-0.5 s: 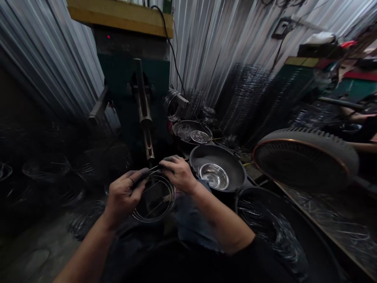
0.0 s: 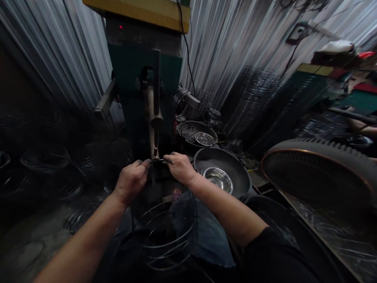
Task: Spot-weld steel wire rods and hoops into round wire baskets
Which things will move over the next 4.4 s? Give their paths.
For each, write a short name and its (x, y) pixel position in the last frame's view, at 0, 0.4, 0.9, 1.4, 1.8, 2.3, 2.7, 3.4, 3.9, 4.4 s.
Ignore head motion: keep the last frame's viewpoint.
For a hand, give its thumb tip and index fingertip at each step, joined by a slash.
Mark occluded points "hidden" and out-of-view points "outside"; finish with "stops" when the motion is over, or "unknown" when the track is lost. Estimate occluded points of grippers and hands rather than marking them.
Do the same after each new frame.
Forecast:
round wire basket: (165, 216) (163, 207) (166, 199) (166, 198) (165, 198) (165, 200) (165, 200) (166, 197) (163, 197) (162, 196)
left hand: (150, 166)/(151, 161) (149, 160)/(151, 162) (149, 153)/(152, 154) (150, 153)/(153, 154) (149, 152)/(152, 154) (149, 152)/(151, 155) (148, 153)/(151, 155) (151, 152)/(153, 153) (145, 154)/(145, 153) (145, 153)/(144, 152)
right hand: (164, 160)/(161, 159) (167, 158)/(164, 159) (166, 151)/(165, 153) (167, 151)/(165, 153) (167, 151)/(164, 152) (167, 151)/(164, 151) (167, 152)/(164, 152) (164, 151)/(163, 152) (168, 150)/(170, 149) (169, 149)/(172, 150)

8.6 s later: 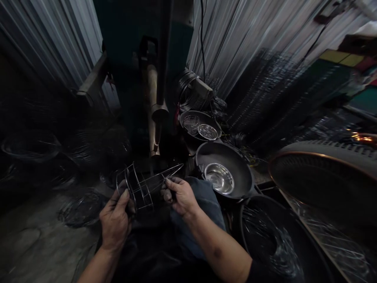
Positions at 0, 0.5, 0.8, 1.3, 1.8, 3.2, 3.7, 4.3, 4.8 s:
round wire basket: (144, 186) (143, 168) (141, 162) (141, 162) (138, 161) hidden hidden (152, 194) (139, 202)
short steel wire rod: (163, 177) (160, 156) (157, 149) (156, 148) hidden hidden hidden hidden hidden
left hand: (129, 189)/(126, 182) (129, 167)/(125, 162) (127, 157)/(127, 158) (126, 154)/(126, 157) (125, 150)/(124, 159) unknown
right hand: (165, 179)/(166, 183) (161, 158)/(163, 163) (158, 149)/(161, 153) (156, 152)/(157, 154) (140, 168)/(140, 170) (203, 164)/(203, 164) (214, 175)/(216, 176) (221, 194)/(217, 188) (211, 199)/(209, 200)

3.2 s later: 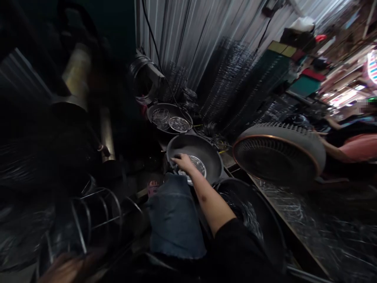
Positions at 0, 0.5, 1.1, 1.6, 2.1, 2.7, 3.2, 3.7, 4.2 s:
round wire basket: hidden hidden (98, 216) (76, 233) (70, 245) (92, 237) (92, 207) (86, 188) (82, 176)
short steel wire rod: hidden hidden hidden hidden (103, 214) (104, 217) (108, 196) (101, 175) (97, 159)
right hand: (170, 163)/(171, 162) (187, 170)/(189, 171) (188, 192)/(186, 186) (176, 200)/(175, 202) (103, 217)/(110, 212) (105, 218)/(109, 218) (111, 199)/(112, 201) (99, 179)/(106, 180) (96, 162)/(102, 161)

